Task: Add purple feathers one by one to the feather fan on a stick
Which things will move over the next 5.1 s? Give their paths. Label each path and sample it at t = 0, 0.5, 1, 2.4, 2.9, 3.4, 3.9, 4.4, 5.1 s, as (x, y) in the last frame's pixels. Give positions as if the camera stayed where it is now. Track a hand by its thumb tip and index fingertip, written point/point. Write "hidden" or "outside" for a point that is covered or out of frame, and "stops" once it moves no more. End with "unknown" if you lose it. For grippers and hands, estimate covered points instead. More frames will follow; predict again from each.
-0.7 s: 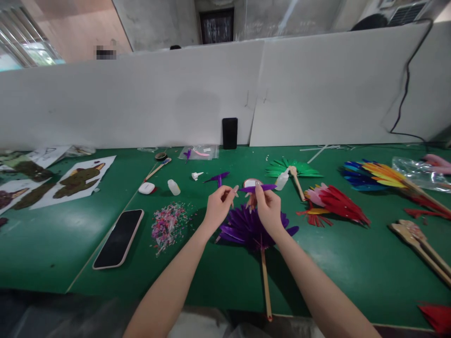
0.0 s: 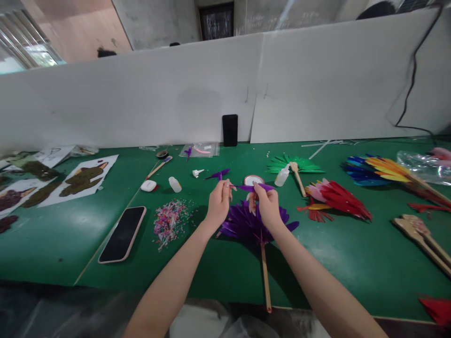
purple feather: (254, 188) (247, 189) (265, 190) (263, 199) (256, 205) (260, 199) (255, 201) stops
left hand: (230, 183)/(233, 190) (229, 184)/(231, 191) (236, 186)/(235, 200) (156, 226)/(135, 216) (171, 225)/(165, 207) (239, 191)/(241, 194) (229, 193)/(233, 199) stops
right hand: (251, 182)/(252, 202) (252, 185)/(256, 203) (250, 182)/(248, 196) (248, 190)/(245, 204) (239, 198)/(238, 212) (248, 190)/(246, 204) (243, 192)/(240, 206) stops

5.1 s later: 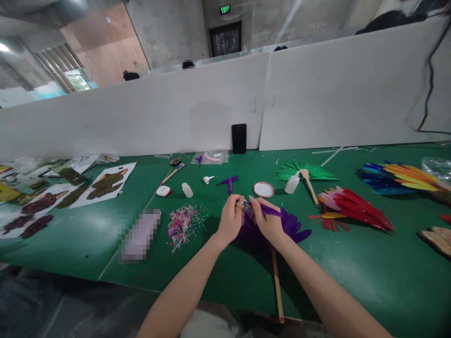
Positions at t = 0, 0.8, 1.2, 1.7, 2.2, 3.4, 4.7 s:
left hand: (242, 200)/(245, 204) (237, 199)/(242, 189) (236, 200)/(240, 190) (235, 199)/(240, 191) (240, 199)/(243, 193) (241, 200)/(240, 189) (237, 199)/(241, 190)

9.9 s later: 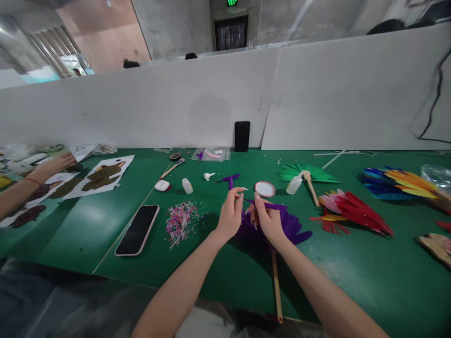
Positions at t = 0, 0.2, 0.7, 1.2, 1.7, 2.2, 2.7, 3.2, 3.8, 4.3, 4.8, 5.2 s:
purple feather: (268, 205) (269, 204) (274, 205) (268, 206) (272, 207) (277, 212) (280, 214) (278, 217) (283, 212) stops
left hand: (242, 196)/(244, 191) (239, 196)/(244, 191) (255, 207)/(254, 202) (251, 204)/(251, 203) (246, 201)/(249, 202) (242, 200)/(249, 203) (247, 201)/(249, 202) (244, 198)/(250, 201) (259, 203)/(251, 210) (256, 202)/(244, 212) (249, 194)/(253, 201) (257, 201)/(250, 209)
right hand: (253, 196)/(252, 215) (255, 194)/(251, 214) (264, 195)/(265, 220) (261, 200)/(263, 223) (261, 201)/(262, 223) (258, 202)/(259, 225) (261, 200)/(258, 221) (260, 202)/(258, 222) (264, 198)/(265, 221) stops

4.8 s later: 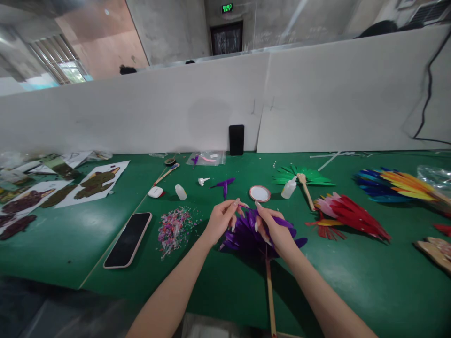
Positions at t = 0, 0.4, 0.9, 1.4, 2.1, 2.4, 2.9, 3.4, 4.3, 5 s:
purple feather: (276, 220) (277, 219) (283, 212) (275, 228) (248, 238) (231, 223) (233, 225) (235, 227) stops
left hand: (241, 201)/(245, 209) (248, 209)/(242, 216) (223, 197)/(213, 213) (244, 240)/(242, 230) (257, 239)/(252, 228) (239, 225)/(234, 219) (241, 224)/(236, 221) stops
right hand: (255, 204)/(258, 228) (257, 205)/(259, 228) (263, 201)/(272, 219) (252, 226)/(272, 237) (253, 244)/(266, 258) (276, 248)/(269, 233) (267, 278)/(263, 247) unknown

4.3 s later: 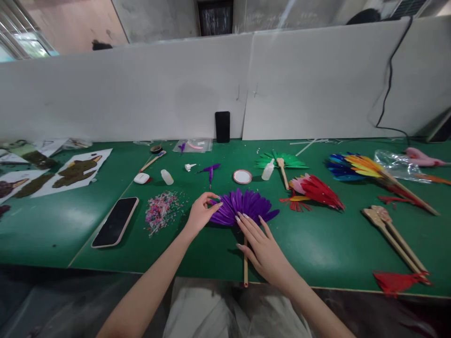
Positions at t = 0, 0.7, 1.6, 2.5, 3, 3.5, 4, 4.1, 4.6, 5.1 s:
left hand: (223, 203)/(219, 199) (223, 203)/(219, 199) (251, 245)/(256, 214) (256, 254)/(262, 217) (256, 241)/(260, 206) (244, 196)/(246, 182) (247, 182)/(241, 187) (247, 182)/(242, 186) (245, 185)/(238, 188) (248, 187)/(244, 188)

